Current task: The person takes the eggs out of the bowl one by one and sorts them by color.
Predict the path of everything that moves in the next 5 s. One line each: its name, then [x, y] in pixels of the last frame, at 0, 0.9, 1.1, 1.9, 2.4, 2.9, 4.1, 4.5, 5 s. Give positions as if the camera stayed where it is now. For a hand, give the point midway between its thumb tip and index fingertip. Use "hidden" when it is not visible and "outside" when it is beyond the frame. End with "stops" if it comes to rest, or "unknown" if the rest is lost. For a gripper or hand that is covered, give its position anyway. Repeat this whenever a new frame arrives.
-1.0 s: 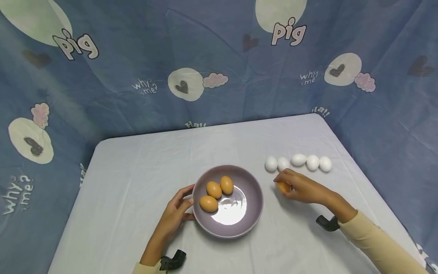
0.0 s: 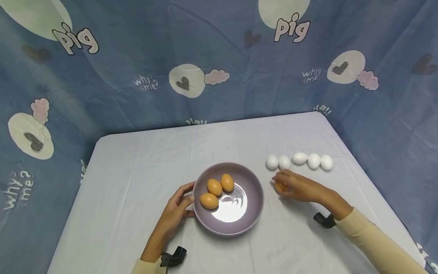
brown egg: [209, 201] [209, 201] [209, 201] [209, 203] [211, 202] [250, 171] [290, 182] stops
right hand: [271, 186] [216, 187] [206, 196] [200, 207] [203, 203] [240, 175] [281, 182] [280, 182] [281, 178]

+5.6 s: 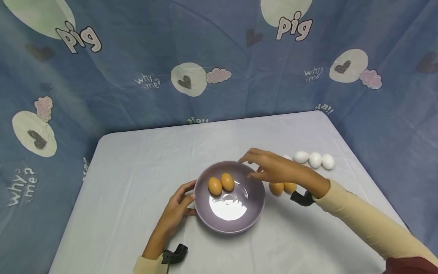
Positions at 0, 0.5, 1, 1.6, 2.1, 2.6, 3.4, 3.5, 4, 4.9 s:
brown egg: [227, 181] [224, 183] [225, 185] [235, 177] [279, 168] [304, 174] [302, 180] stops
right hand: [238, 170] [214, 181] [217, 186] [227, 178] [270, 171] [294, 174] [291, 178] [290, 174] [241, 164] [205, 191]

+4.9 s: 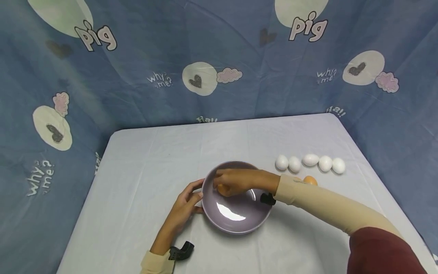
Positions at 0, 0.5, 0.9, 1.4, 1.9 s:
brown egg: [223, 189] [223, 188] [247, 167] [304, 164] [328, 175]
right hand: [214, 190] [216, 189] [240, 171] [293, 166] [315, 174]

